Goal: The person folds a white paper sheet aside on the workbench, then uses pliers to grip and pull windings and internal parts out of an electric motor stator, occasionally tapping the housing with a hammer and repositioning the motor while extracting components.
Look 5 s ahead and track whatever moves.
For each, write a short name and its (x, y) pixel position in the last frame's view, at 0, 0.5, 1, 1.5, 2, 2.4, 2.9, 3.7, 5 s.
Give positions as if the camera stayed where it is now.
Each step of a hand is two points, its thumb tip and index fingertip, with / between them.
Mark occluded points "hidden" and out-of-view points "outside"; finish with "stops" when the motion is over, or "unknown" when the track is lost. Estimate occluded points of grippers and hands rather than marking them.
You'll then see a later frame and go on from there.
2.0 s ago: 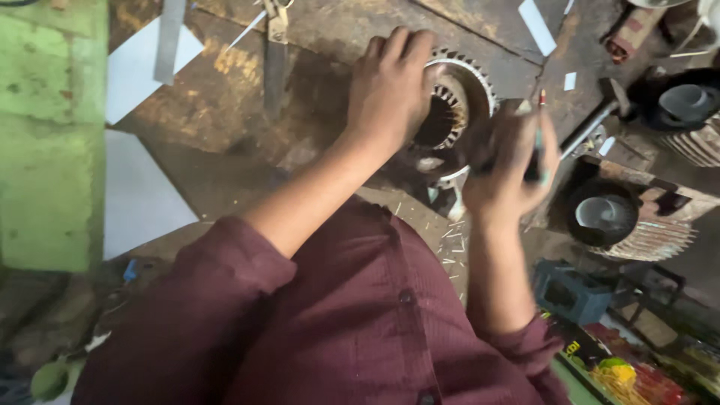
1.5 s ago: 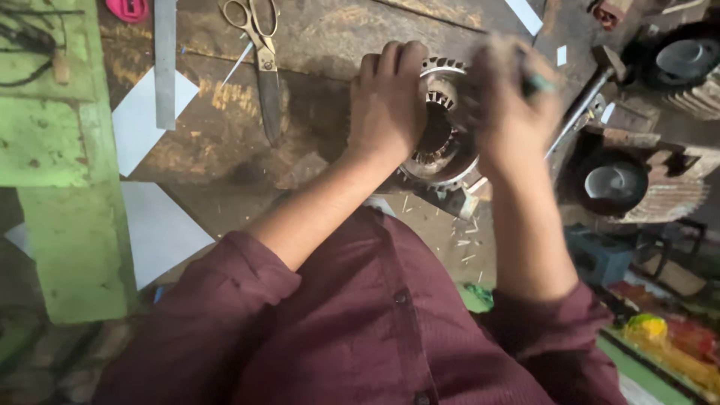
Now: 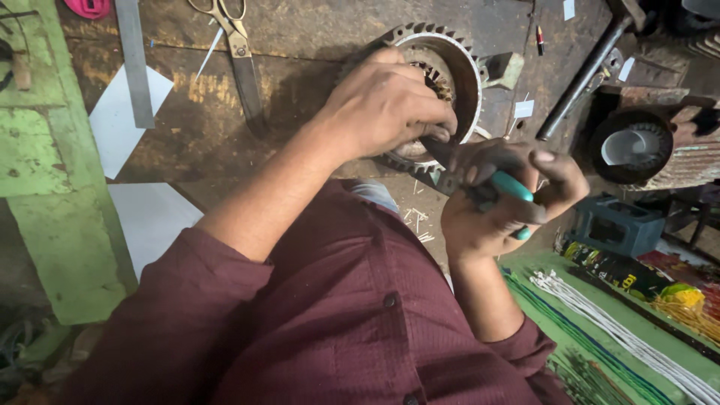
teal-handled long-nose pliers: (478, 180) (487, 171) (476, 40) (508, 146) (478, 166) (407, 27) (478, 80) (592, 163) (525, 127)
left hand: (435, 132)/(444, 126) (420, 129)/(440, 129) (388, 68)/(401, 43) (405, 75)/(415, 53) (412, 117)/(434, 106) (376, 82)/(367, 30) (383, 76)/(385, 44) (379, 69)/(357, 31) (436, 172)/(432, 121)
right hand: (541, 216)/(527, 161) (551, 198)/(518, 165) (480, 4)/(469, 33) (547, 105)/(501, 122) (521, 147)/(487, 136) outside/(413, 11) unknown

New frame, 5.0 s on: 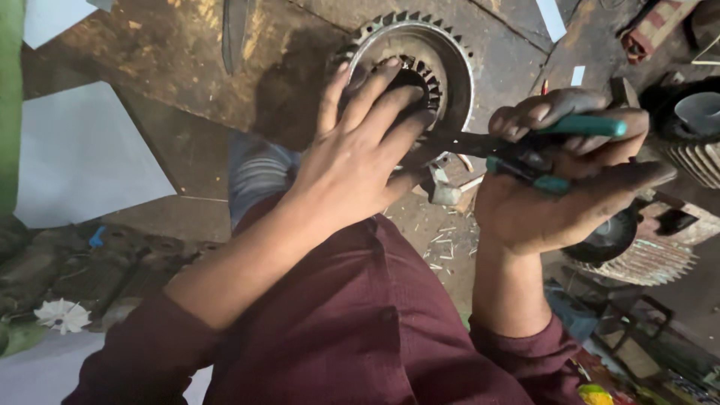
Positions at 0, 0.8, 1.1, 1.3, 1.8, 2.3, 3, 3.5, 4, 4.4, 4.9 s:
teal-handled long-nose pliers: (518, 151) (466, 152) (449, 157) (444, 85) (542, 164) (614, 223) (499, 171) outside (579, 242) (547, 175) (526, 166)
left hand: (410, 179)/(423, 119) (410, 170)/(420, 127) (418, 173)/(418, 128) (416, 178)/(409, 98) (421, 175)/(419, 84) (418, 170)/(438, 109) (418, 172)/(426, 116) (421, 167)/(397, 83) (420, 169)/(431, 89) (421, 165)/(436, 111) (419, 170)/(428, 114)
right hand: (669, 181)/(577, 156) (542, 171)/(523, 151) (499, 163)/(482, 145) (475, 28)/(463, 52) (687, 140)/(634, 149) outside/(665, 219) (552, 160)/(538, 140) outside/(385, 4) (713, 255)/(627, 245) (684, 173)/(594, 155) (610, 154)/(559, 132)

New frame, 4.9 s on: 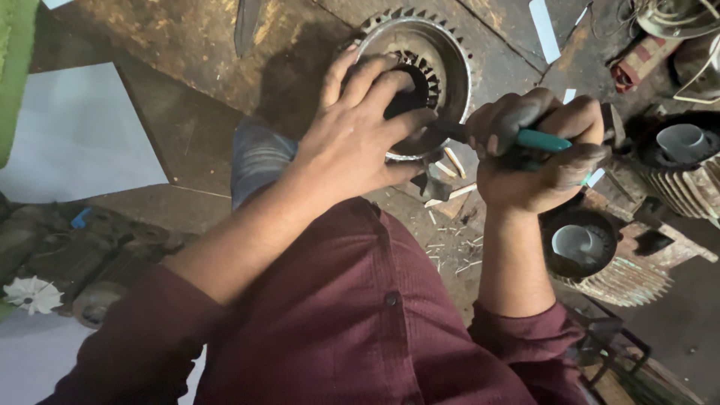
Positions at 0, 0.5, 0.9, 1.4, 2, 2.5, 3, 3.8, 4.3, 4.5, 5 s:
teal-handled long-nose pliers: (518, 146) (484, 119) outside (493, 137) (529, 230) (527, 143) (469, 144) stops
metal-handled hammer: (611, 126) (611, 126) (611, 126) (611, 126) (611, 126) (611, 126) (611, 170) (591, 237) (465, 166) (437, 161) (472, 175)
left hand: (415, 170)/(428, 116) (417, 173)/(428, 114) (416, 169)/(408, 87) (417, 168)/(415, 84) (341, 59)/(318, 20) (282, 42)/(255, 3) (244, 55)/(231, 27) (264, 62)/(261, 37) (275, 76)/(276, 53) (264, 80)/(266, 58) (282, 80)/(287, 60)
right hand: (595, 159)/(550, 140) (605, 160)/(557, 143) (423, 2)/(431, 13) outside/(674, 262) (555, 228)/(524, 219) (577, 145)/(561, 135) (498, 171)/(520, 175) (495, 256)/(518, 229) (426, 247)/(458, 218) (414, 245)/(443, 217) (424, 257)/(458, 232)

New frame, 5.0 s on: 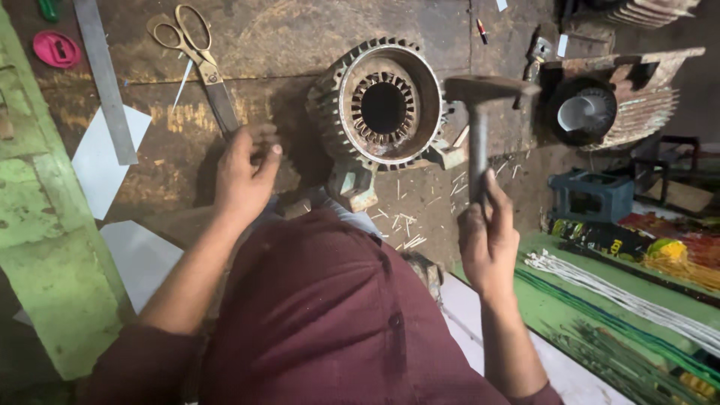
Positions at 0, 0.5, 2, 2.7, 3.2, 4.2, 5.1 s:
metal-handled hammer: (479, 144) (441, 150) (465, 119) (472, 121) (442, 132) (486, 98) (462, 125)
left hand: (276, 149)/(269, 132) (275, 150)/(268, 133) (271, 156)/(263, 139) (280, 150)/(269, 131) (368, 132)/(316, 73) (360, 137)/(318, 71) (361, 138)/(321, 69)
right hand: (469, 207)/(482, 172) (463, 204)/(468, 169) (482, 175)/(481, 141) (482, 178)/(483, 144) (467, 186)/(466, 152) (491, 166)/(491, 133) (477, 183)/(480, 155)

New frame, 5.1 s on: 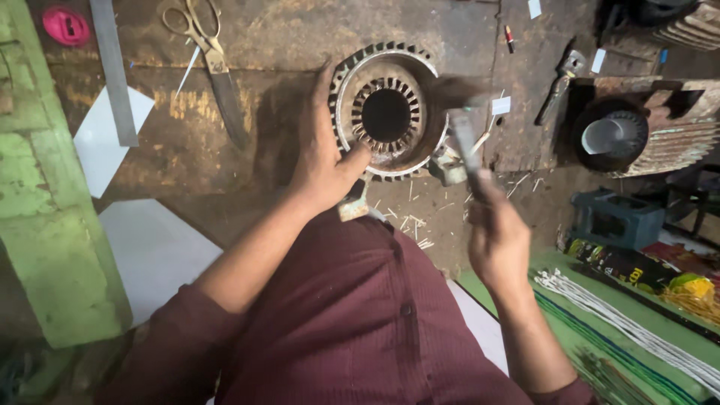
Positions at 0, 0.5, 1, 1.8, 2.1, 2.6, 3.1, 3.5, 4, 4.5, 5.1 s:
metal-handled hammer: (467, 144) (438, 168) (412, 168) (407, 131) (404, 139) (419, 135) (476, 111) (487, 116) (402, 143) (445, 137) (463, 136)
left hand: (364, 143)/(326, 69) (319, 121)/(322, 72) (321, 121)/(317, 81) (374, 170)/(312, 96) stops
right hand: (482, 203)/(489, 175) (468, 225)/(472, 192) (458, 220)/(457, 194) (479, 188)/(473, 152) (472, 190)/(467, 159) (474, 200)/(470, 166) (505, 185)/(505, 148) (502, 184)/(504, 153) (466, 198)/(463, 167) (483, 204)/(483, 178) (491, 200)/(493, 168)

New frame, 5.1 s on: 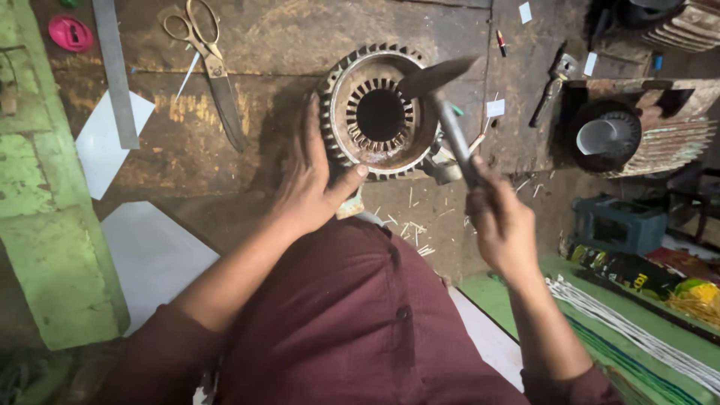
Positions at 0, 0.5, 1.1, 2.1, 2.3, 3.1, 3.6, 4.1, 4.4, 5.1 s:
finned motor stator housing: (380, 113) (380, 114) (385, 73) (387, 70) (389, 69) (406, 46) (401, 44) (392, 105) (391, 129) (415, 136)
teal-handled long-nose pliers: (453, 113) (453, 113) (453, 113) (464, 141) (492, 183) (505, 126) (535, 108) (486, 29) (482, 51) (479, 188)
metal-handled hammer: (452, 129) (456, 150) (498, 102) (520, 87) stops
left hand: (365, 169)/(308, 101) (354, 134)/(320, 65) (366, 51)/outside (425, 34)/(413, 1) (435, 36)/outside outside outside (363, 112)/(378, 79) (363, 143)/(372, 132) (411, 56)/(445, 57)
right hand: (486, 199)/(487, 167) (472, 212)/(479, 185) (484, 149)/(497, 133) (440, 163)/(467, 145) (468, 197)/(488, 190) (477, 153)/(468, 136) (489, 116)/(482, 111) (451, 44)/(443, 45) (443, 84)/(442, 80) (430, 228)/(439, 209)

